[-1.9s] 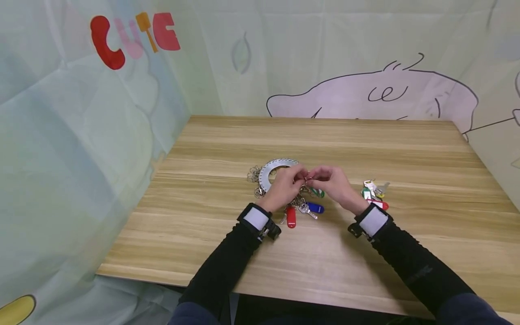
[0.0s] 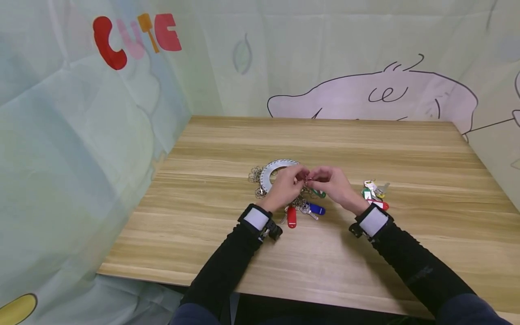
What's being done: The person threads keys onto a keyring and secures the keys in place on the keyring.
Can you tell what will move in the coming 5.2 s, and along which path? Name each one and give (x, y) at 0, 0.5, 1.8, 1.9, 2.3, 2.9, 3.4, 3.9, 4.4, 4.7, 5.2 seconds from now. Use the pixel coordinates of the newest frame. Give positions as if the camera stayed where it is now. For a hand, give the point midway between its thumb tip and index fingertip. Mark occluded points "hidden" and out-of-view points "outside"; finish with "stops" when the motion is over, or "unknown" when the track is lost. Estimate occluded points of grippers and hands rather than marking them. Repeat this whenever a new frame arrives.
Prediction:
right hand: (297, 182) (296, 182) (297, 181) (297, 181) (298, 182) (297, 182) (297, 182) (297, 182) (297, 182) (304, 177) (307, 173)

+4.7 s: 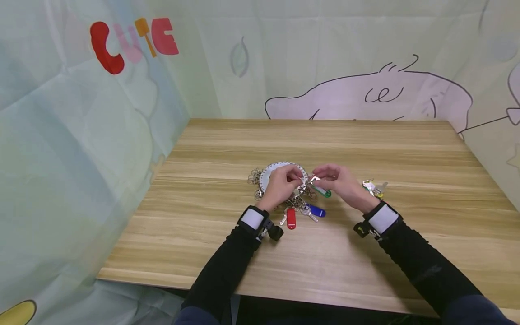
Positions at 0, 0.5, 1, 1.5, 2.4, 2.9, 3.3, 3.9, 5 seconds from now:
key with green tag: (321, 190) (323, 188) (319, 201) stops
key with red tag: (378, 203) (378, 203) (378, 203) (378, 203) (378, 203) (378, 203) (378, 203) (378, 203) (349, 185)
left hand: (292, 180) (293, 180) (296, 193) (308, 179) (300, 174) (300, 172) (303, 183) (304, 191) (305, 182)
right hand: (303, 178) (306, 174) (304, 186) (308, 178) (308, 174) (310, 171) (329, 169) (354, 191) (324, 174)

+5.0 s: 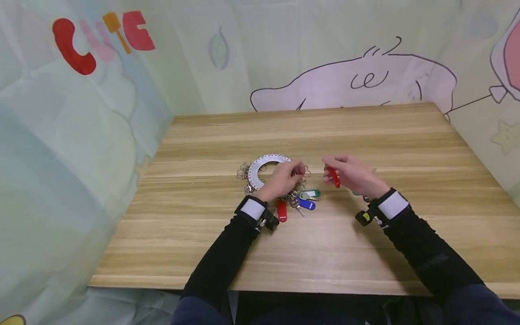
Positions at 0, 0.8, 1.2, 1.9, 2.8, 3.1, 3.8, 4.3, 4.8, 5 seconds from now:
key with red tag: (335, 177) (312, 187) (312, 189) (305, 189) (306, 190) (306, 191) (307, 187) (308, 180) stops
right hand: (311, 166) (294, 180) (293, 181) (288, 181) (289, 181) (292, 180) (293, 178) (289, 174) stops

